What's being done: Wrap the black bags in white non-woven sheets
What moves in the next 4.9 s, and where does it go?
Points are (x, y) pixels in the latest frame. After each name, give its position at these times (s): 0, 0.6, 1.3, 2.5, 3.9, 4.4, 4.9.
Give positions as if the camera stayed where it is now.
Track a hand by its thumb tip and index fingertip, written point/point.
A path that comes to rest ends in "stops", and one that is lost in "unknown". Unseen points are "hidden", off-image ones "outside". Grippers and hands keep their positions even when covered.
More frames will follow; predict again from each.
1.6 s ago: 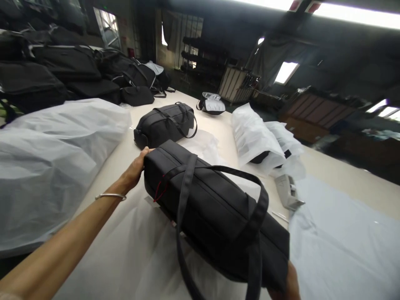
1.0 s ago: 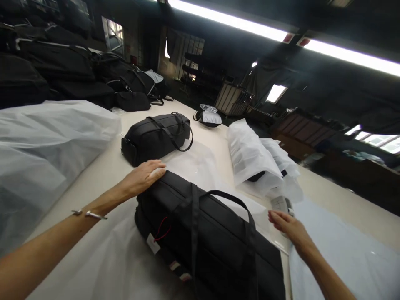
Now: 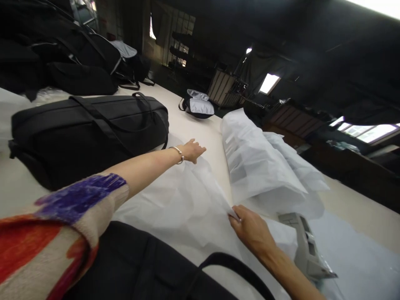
white non-woven sheet: (184, 204) (172, 273) hidden hidden hidden outside hidden

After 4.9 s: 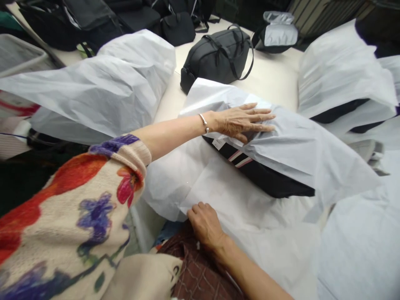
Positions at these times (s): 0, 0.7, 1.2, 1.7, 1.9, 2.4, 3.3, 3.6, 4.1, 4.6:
white non-woven sheet: (250, 187) (249, 191) (249, 201) (252, 191) (276, 177) (283, 147) (257, 127) (253, 119) (266, 123) (257, 118)
left hand: (247, 140)/(277, 128) (171, 192)/(175, 188) (185, 211)/(182, 202) (187, 215)/(187, 218) (237, 171)/(227, 186) (282, 112)/(279, 124) (195, 126)/(193, 115) (184, 96)/(184, 108) (263, 88)/(283, 43) (269, 114)/(261, 113)
right hand: (191, 217)/(191, 219) (258, 129)/(258, 111) (249, 140)/(248, 121) (247, 139)/(246, 121) (247, 140)/(246, 121) (279, 120)/(269, 114) (276, 117)/(272, 123) (268, 122)/(266, 125) (276, 108)/(277, 115) (284, 124)/(288, 118)

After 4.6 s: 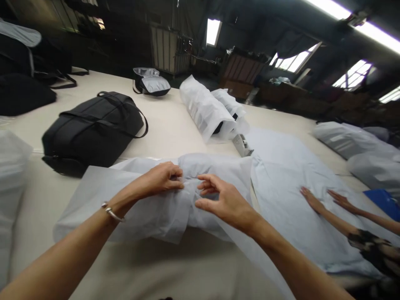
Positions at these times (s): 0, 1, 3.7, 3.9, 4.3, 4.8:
white non-woven sheet: (175, 200) (184, 208) (168, 201) (191, 198) (191, 203) (187, 210)
left hand: (183, 185)/(176, 186) (176, 195)/(166, 195) (182, 188)/(180, 185) (177, 181)/(176, 178) (182, 184)/(177, 177) (175, 191)/(170, 190)

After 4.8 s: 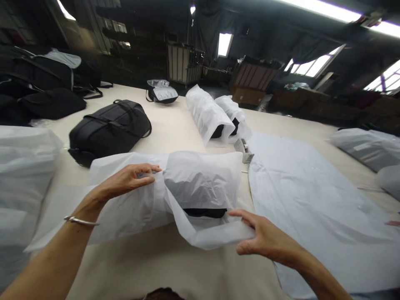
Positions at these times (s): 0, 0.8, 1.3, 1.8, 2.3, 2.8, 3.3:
white non-woven sheet: (166, 196) (174, 185) (178, 188) (188, 186) (187, 183) (189, 187) (196, 180)
left hand: (157, 179)/(156, 179) (153, 172)/(155, 172) (185, 176)/(180, 155) (206, 186)/(200, 187) (205, 188)/(204, 191) (202, 171)/(196, 174) (199, 175)/(190, 177)
right hand: (242, 251)/(231, 218) (227, 162)/(228, 166) (222, 167)/(224, 168) (220, 139)/(217, 131) (208, 202)/(197, 196) (280, 211)/(244, 180) (286, 257)/(271, 215)

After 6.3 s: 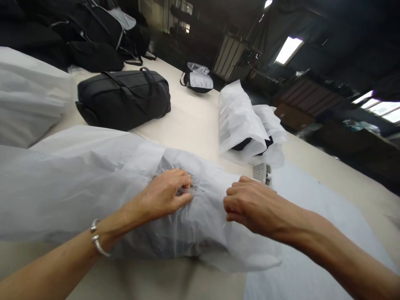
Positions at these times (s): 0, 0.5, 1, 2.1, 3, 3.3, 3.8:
white non-woven sheet: (166, 204) (180, 202) (175, 203) (108, 196) (117, 164) (120, 161) (135, 182)
left hand: (187, 192)/(183, 194) (187, 194)/(184, 196) (187, 195)/(186, 196) (110, 183)/(108, 172) (33, 136)/(67, 139) (4, 136)/(36, 145) (22, 180)/(22, 189)
right hand: (225, 217)/(234, 220) (210, 203)/(217, 194) (220, 189)/(216, 164) (128, 185)/(133, 191) (151, 171)/(157, 170) (157, 168)/(167, 169) (147, 162)/(158, 167)

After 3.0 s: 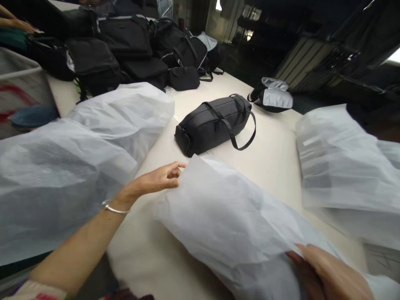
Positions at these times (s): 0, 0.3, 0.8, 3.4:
white non-woven sheet: (256, 238) (253, 229) (264, 259) (305, 287)
left hand: (186, 181)/(190, 173) (168, 176)/(173, 177) (156, 200)/(153, 204) (278, 273)/(281, 252)
right hand: (291, 258)/(289, 252) (281, 242)/(284, 239) (277, 235)/(281, 240) outside

